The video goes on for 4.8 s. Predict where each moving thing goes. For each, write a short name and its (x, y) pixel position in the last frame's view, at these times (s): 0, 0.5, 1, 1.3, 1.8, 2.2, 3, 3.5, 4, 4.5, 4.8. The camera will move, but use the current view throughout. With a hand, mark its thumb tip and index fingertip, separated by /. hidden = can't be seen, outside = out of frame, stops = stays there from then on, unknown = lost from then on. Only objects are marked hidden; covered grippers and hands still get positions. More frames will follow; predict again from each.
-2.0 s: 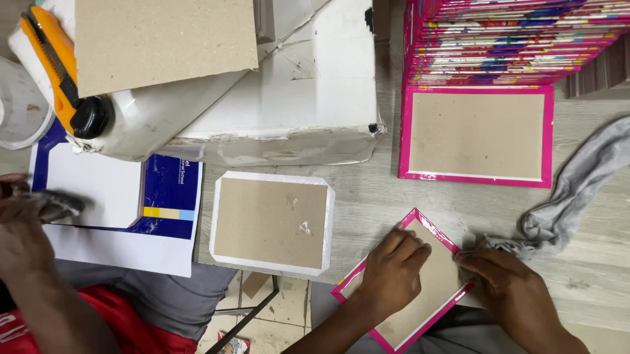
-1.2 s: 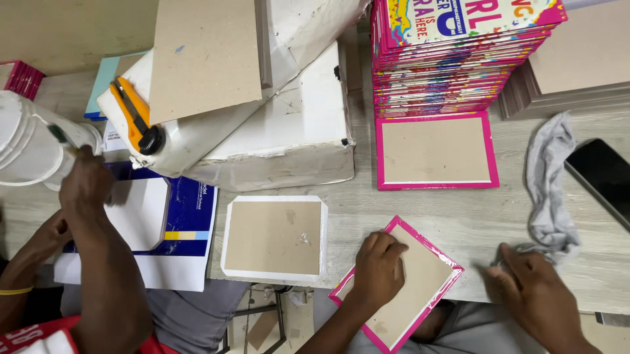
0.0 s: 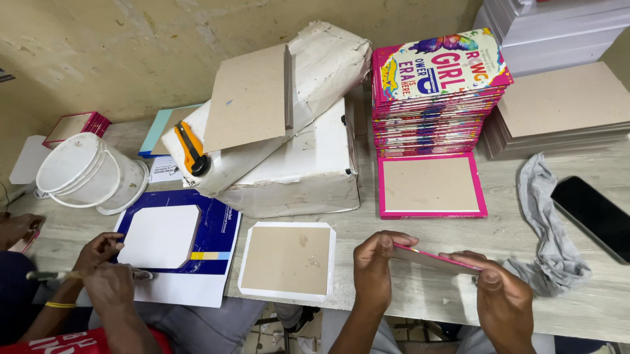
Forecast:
pink-edged printed cover board: (438, 261) (437, 256) (432, 186) (433, 182) (429, 185) stops
cover board with white paper flaps: (286, 261) (286, 261) (291, 262) (291, 260) (284, 287) (402, 297) (414, 289) (407, 295) (411, 299) stops
grey cloth rag: (546, 228) (546, 228) (546, 228) (546, 228) (552, 218) (565, 243) (565, 243) (565, 243) (538, 223) (511, 217) (518, 223)
left hand: (388, 236)/(411, 244) (348, 255)/(365, 233) (269, 290)/(269, 295) (277, 279)/(269, 282) (280, 316)/(268, 311) (376, 326)/(366, 305) (383, 250)/(386, 239) (417, 285)/(429, 255) (415, 289)/(429, 265) (412, 285)/(419, 271) (416, 291)/(422, 258)
right hand: (490, 271)/(457, 261) (473, 278)/(461, 251) (412, 216)/(415, 189) (414, 215)/(423, 189) (501, 266)/(515, 247) (428, 289)/(425, 284) (446, 276)/(439, 249) (445, 299)/(453, 274) (470, 270)/(460, 267) (456, 279)/(447, 282) (473, 290)/(469, 299)

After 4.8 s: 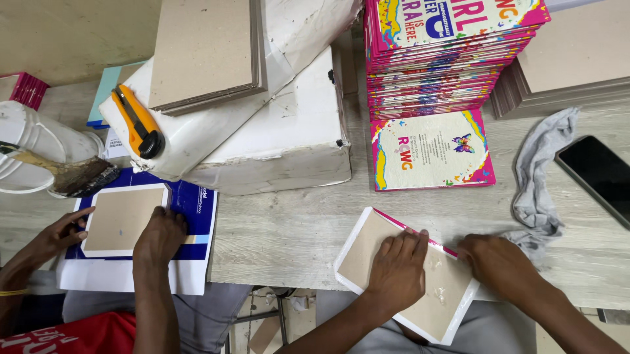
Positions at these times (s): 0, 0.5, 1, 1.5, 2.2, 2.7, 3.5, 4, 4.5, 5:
cover board with white paper flaps: (408, 275) (409, 279) (411, 279) (410, 282) (408, 287) (415, 288) (410, 248) (403, 276) (398, 273) (398, 273)
grey cloth rag: (534, 192) (526, 188) (509, 176) (512, 177) (542, 192) (552, 196) (552, 196) (552, 196) (517, 191) (522, 191)
left hand: (417, 267)/(424, 232) (422, 268)/(406, 225) (415, 269)/(398, 239) (416, 268)/(397, 249) (368, 297)/(353, 282) (391, 315)/(396, 294) (367, 212)/(370, 204) (420, 267)/(428, 242) (412, 261)/(415, 247) (414, 262)/(415, 236)
right hand: (474, 260)/(469, 269) (466, 273)/(448, 262) (393, 222)/(397, 225) (402, 222)/(394, 223) (513, 279)/(516, 279) (433, 285)/(426, 248) (445, 237)/(452, 212) (488, 255)/(494, 232) (476, 275)/(470, 283) (471, 272)/(466, 286)

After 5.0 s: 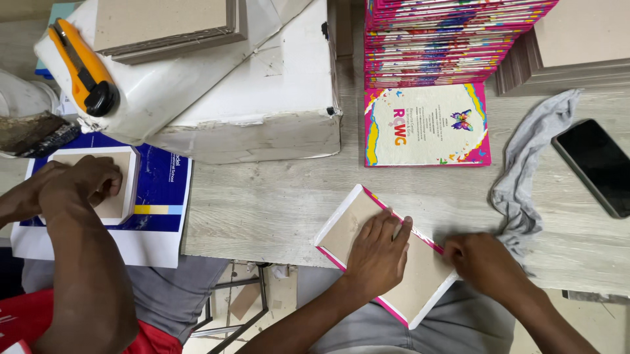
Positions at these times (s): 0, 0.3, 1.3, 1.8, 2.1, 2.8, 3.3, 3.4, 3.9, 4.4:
cover board with white paper flaps: (387, 256) (384, 257) (389, 256) (405, 262) (397, 264) (421, 253) (422, 288) (422, 290) (426, 308) (465, 344)
grey cloth rag: (520, 177) (506, 171) (497, 154) (554, 187) (582, 227) stops
left hand: (405, 246)/(409, 219) (407, 249)/(407, 215) (377, 235)/(384, 216) (361, 213)/(359, 191) (338, 272)/(353, 293) (380, 300)/(371, 322) (365, 256)/(366, 286) (362, 255)/(360, 284) (327, 309)/(353, 232) (434, 292)/(434, 285)
right hand: (460, 257)/(454, 270) (424, 237)/(418, 241) (387, 203)/(382, 209) (514, 257)/(502, 242) (487, 249)/(490, 227) (463, 218)/(446, 212) (470, 239)/(445, 233) (471, 242)/(451, 250) (456, 248)/(430, 247) (436, 287)/(426, 291)

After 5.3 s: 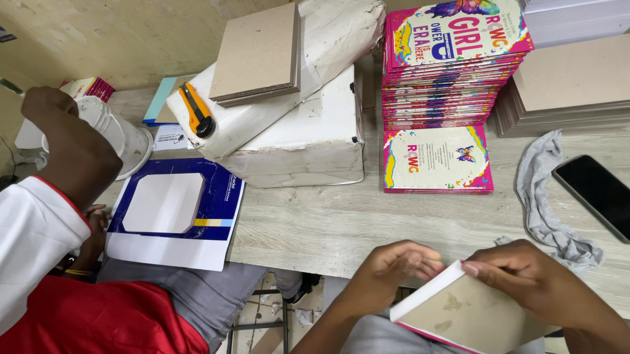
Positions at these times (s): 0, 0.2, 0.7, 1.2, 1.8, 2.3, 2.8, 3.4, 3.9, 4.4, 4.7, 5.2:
cover board with white paper flaps: (468, 313) (450, 276) (427, 277) (407, 285) (389, 314) (397, 285) (398, 268) (413, 268) (409, 261) (388, 265) stops
grey cloth rag: (541, 206) (541, 206) (541, 206) (541, 206) (541, 206) (541, 206) (541, 206) (541, 206) (541, 206) (533, 198) (494, 170) (483, 170)
left hand: (417, 256)/(438, 259) (343, 245)/(411, 245) (387, 245)/(382, 264) (419, 263)/(414, 266) (413, 262)/(408, 275) (378, 235)/(362, 241) (367, 209)/(361, 234) (391, 230)/(388, 209) (412, 230)/(411, 201) (399, 244)/(416, 227) (396, 242)/(410, 228) (395, 249)/(404, 242)
right hand: (464, 267)/(490, 291) (496, 233)/(516, 264) (499, 268)/(475, 246) (434, 260)/(433, 265) (422, 264)/(422, 264) (449, 232)/(438, 218) (460, 245)/(459, 266) (446, 215)/(439, 206) (428, 233)/(434, 215) (515, 257)/(509, 239) (410, 220)/(402, 220) (402, 216)/(399, 216)

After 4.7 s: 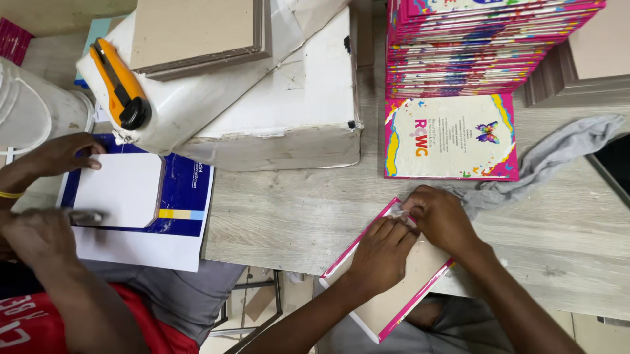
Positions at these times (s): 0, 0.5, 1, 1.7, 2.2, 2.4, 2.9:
cover board with white paper flaps: (387, 270) (384, 269) (392, 274) (405, 280) (455, 339) (469, 325) (483, 345)
grey cloth rag: (537, 169) (521, 167) (561, 205) (571, 216) stops
left hand: (401, 246)/(418, 230) (398, 250)/(409, 243) (372, 235)/(382, 219) (334, 286)/(339, 293) (375, 286)/(382, 283) (399, 284)/(398, 296) (424, 301)/(428, 305)
right hand: (414, 211)/(406, 212) (406, 207)/(402, 208) (503, 270)/(497, 258) (362, 291)/(353, 255) (392, 278)/(396, 296) (410, 287)/(407, 291) (437, 298)/(452, 320)

